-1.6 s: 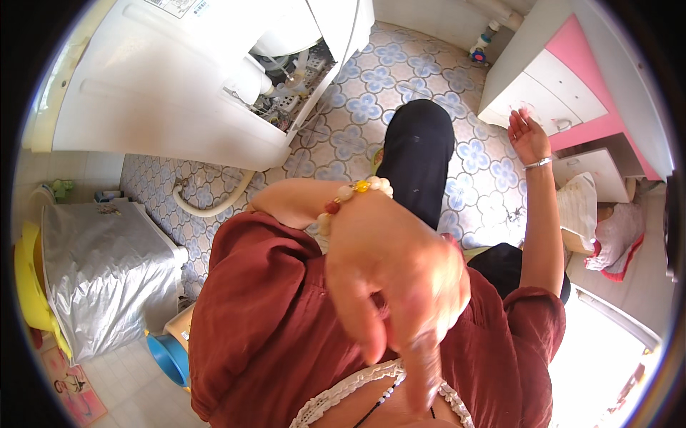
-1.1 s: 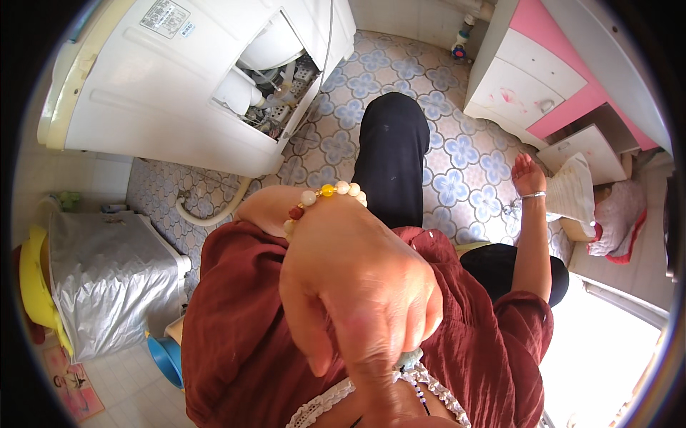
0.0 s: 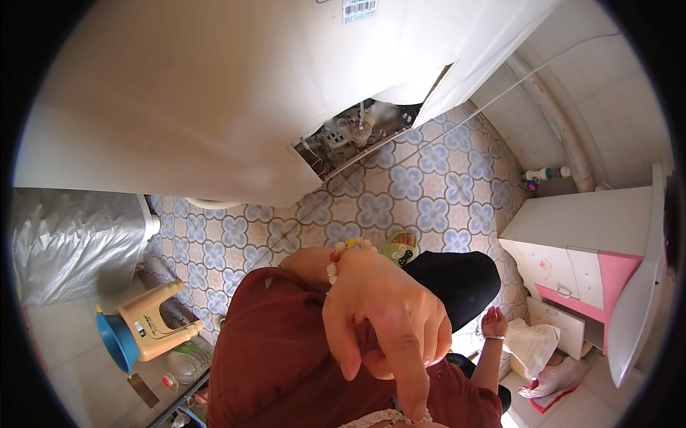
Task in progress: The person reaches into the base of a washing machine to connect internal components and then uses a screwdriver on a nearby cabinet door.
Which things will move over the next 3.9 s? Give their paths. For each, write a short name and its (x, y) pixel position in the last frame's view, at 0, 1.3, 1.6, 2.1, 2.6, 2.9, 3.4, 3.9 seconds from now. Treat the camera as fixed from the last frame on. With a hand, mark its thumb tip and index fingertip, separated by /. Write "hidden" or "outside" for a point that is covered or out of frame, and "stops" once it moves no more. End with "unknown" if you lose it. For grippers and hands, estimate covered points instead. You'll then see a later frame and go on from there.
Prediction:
left hand: (369, 380)/(399, 420) (329, 133)/(330, 125) (327, 136)/(326, 130) (394, 180)/(392, 170) (564, 305)/(564, 297) (560, 352)/(562, 346) (553, 317)/(558, 311) (541, 323)/(548, 319)
right hand: (499, 310)/(497, 309) (482, 327)/(480, 326) (482, 325)/(479, 323) (506, 334)/(505, 330) (535, 351)/(536, 345) (542, 360)/(543, 354) (529, 383)/(531, 379) (505, 357)/(504, 355)

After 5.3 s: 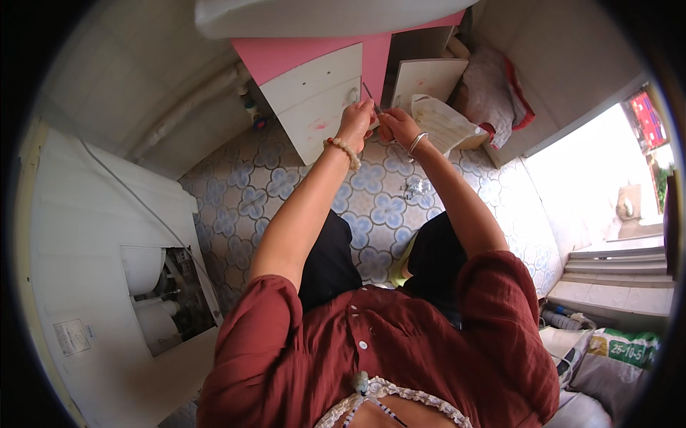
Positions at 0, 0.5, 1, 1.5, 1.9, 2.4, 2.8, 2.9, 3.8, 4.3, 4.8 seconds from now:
wooden-handled screwdriver: (378, 110) (343, 105) (344, 106) (345, 101) (345, 101) (343, 100) (346, 101) (350, 98) (355, 97) (355, 101) (349, 105)
left hand: (370, 101)/(373, 105) (344, 93)/(350, 95) (343, 95)/(350, 94) (344, 91)/(352, 92) stops
right hand: (383, 114)/(380, 123) (347, 107)/(346, 108) (348, 106)/(347, 106) (349, 102)/(352, 98) (350, 101)/(352, 96) (350, 98)/(346, 104) (351, 104)/(356, 97) (357, 96)/(357, 95) (368, 94)/(362, 101) (361, 100)/(362, 103) (361, 100)/(351, 105)

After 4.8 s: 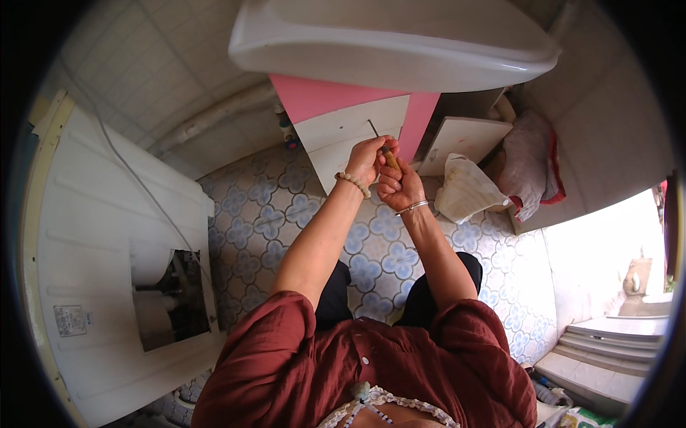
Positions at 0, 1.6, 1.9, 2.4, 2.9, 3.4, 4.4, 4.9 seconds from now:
right hand: (397, 155)/(387, 160) (394, 157)/(382, 161) (383, 169)/(391, 162) (391, 166)/(401, 156) (397, 154)/(382, 156) (384, 168)/(391, 160) (395, 157)/(387, 156) (397, 156)/(386, 157)

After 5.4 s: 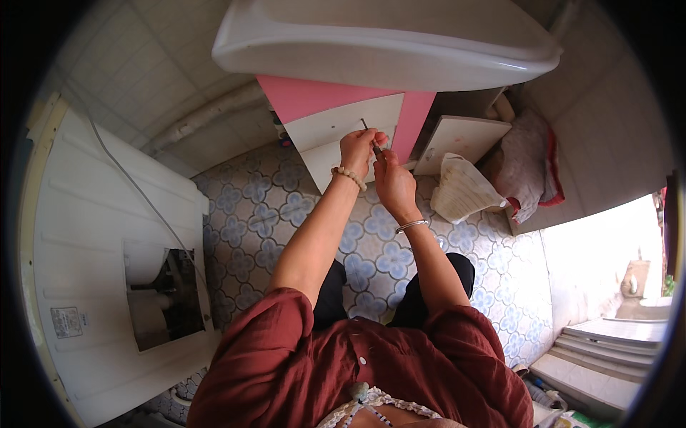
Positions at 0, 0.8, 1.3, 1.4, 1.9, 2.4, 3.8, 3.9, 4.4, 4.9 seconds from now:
right hand: (378, 168)/(387, 157) (389, 159)/(381, 162) (382, 156)/(376, 158) (382, 155)/(382, 153) (383, 153)/(380, 152) (382, 154)/(376, 158) (386, 160)/(374, 161) (385, 160)/(371, 162) (394, 157)/(380, 159) (389, 156)/(373, 159)

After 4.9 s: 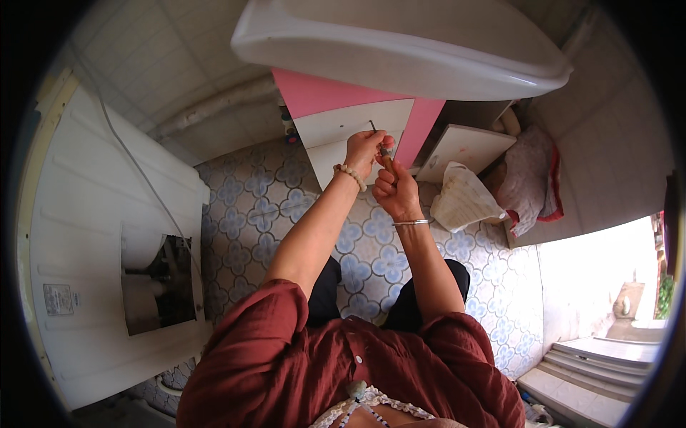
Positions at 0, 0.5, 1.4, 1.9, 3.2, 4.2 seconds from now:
right hand: (394, 160)/(378, 162) (389, 169)/(376, 172) (389, 157)/(377, 164) (398, 157)/(384, 157) (382, 161)/(378, 153) (379, 163)/(382, 165)

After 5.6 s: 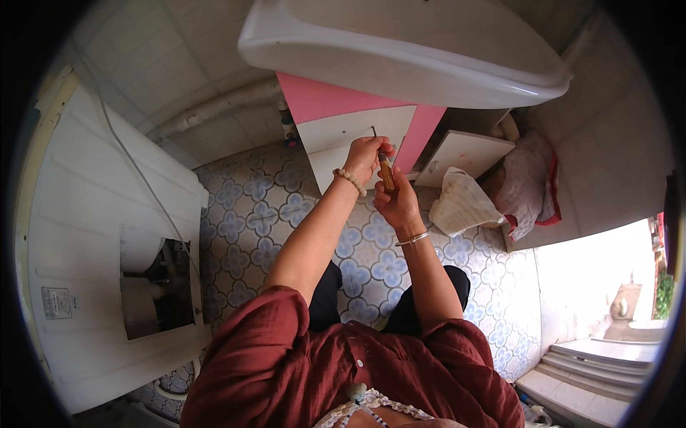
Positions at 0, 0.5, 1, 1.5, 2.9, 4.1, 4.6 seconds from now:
wooden-handled screwdriver: (382, 157) (384, 157) (381, 159) (384, 156) (383, 159) (416, 193) (413, 191)
left hand: (382, 137)/(388, 142) (381, 138)/(389, 143) (378, 138)/(387, 141) (379, 138)/(388, 142) (381, 141)/(390, 145) (421, 179)/(427, 184) (419, 177)/(425, 180)
right hand: (392, 168)/(382, 172) (391, 168)/(386, 171) (382, 173)/(383, 173) (386, 170)/(394, 167) (389, 170)/(386, 175) (416, 207)/(411, 213) (414, 202)/(407, 208)

